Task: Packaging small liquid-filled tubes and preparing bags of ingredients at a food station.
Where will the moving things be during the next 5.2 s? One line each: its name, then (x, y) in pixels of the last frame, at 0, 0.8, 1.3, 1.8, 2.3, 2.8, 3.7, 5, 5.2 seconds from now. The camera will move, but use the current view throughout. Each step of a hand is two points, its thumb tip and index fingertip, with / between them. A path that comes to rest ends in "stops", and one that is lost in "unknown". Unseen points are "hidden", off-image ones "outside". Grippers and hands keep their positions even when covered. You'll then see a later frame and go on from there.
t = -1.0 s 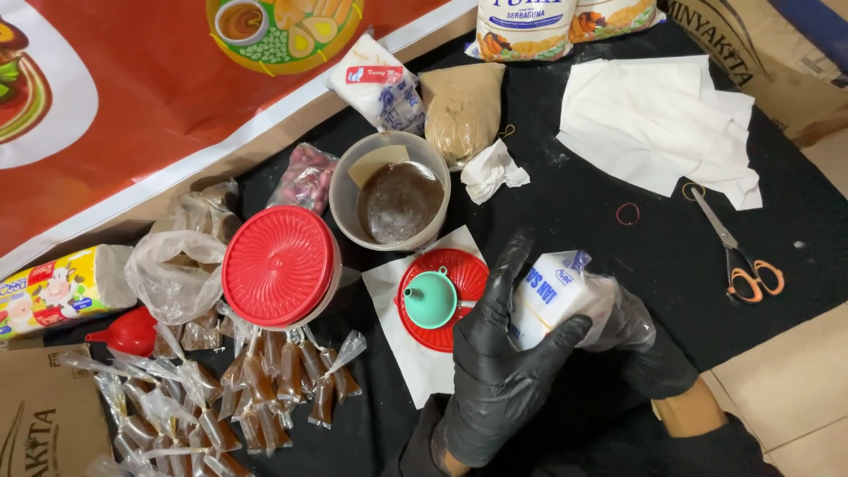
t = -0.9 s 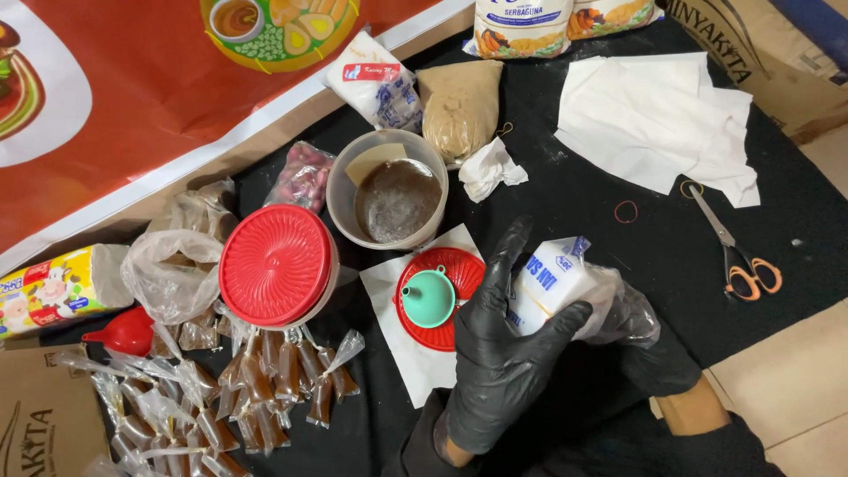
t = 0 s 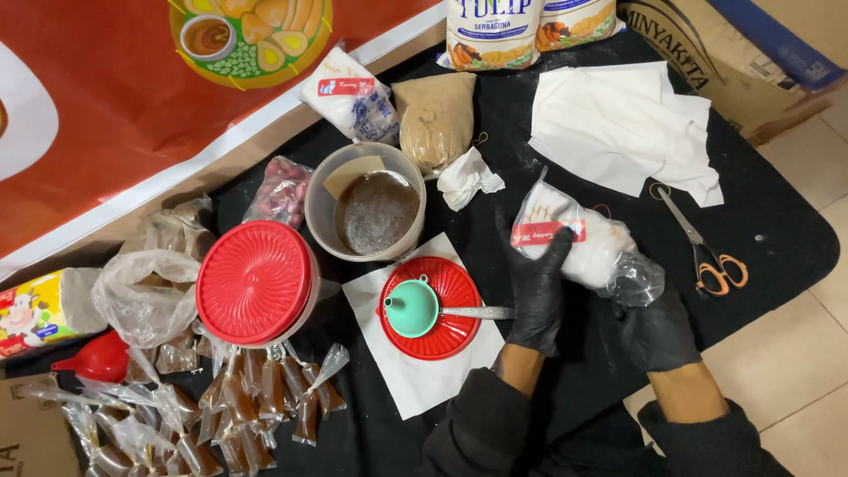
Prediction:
clear pack of plastic bags with red label: (576, 241) (572, 228) (593, 211) (576, 209) (576, 209) (573, 201) (583, 216) stops
small bundle of white plastic sleeves: hidden hidden (717, 252) (593, 257) (526, 258) (522, 256) (530, 272) (531, 291) (532, 295)
left hand: (581, 223)/(510, 206) (569, 224)/(530, 199) (593, 219)/(540, 194) (582, 287)/(569, 242) (525, 280)/(526, 224) (518, 264)/(515, 229) (527, 285)/(524, 241) (531, 284)/(532, 249) (529, 288)/(533, 250)
right hand: (674, 267)/(672, 258) (632, 265)/(626, 239) (719, 250)/(724, 228) (576, 261)/(581, 231) (551, 284)/(543, 266) (575, 240)/(611, 177) (546, 265)/(539, 252) (543, 271)/(541, 259) (541, 280)/(540, 262)

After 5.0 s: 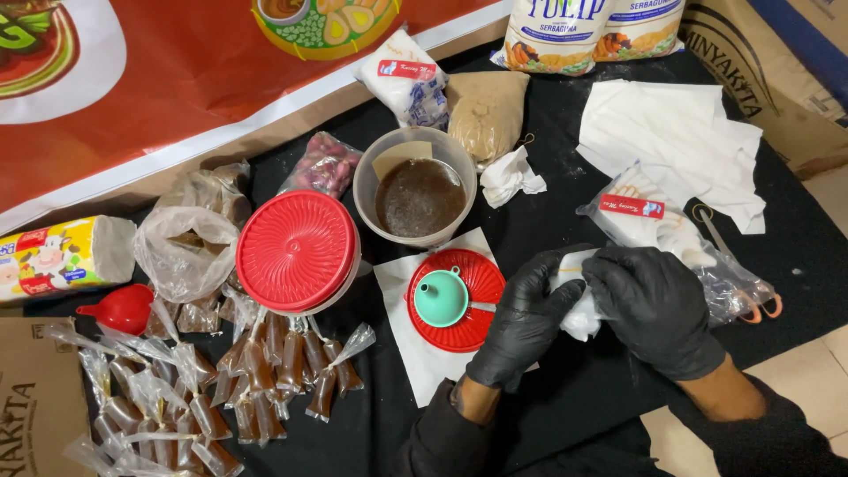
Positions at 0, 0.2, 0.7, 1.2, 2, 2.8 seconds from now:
small bundle of white plastic sleeves: (579, 291) (580, 295) (588, 292) (584, 303) stops
left hand: (583, 284)/(587, 250) (580, 287)/(588, 250) (581, 283)/(578, 272) (584, 285)/(578, 268) (583, 296)/(583, 278) (572, 294)/(571, 271)
right hand: (592, 273)/(592, 261) (589, 281)/(592, 264) (595, 273)/(593, 238) (596, 264)/(589, 250) (605, 268)/(604, 257) (665, 229)/(668, 228)

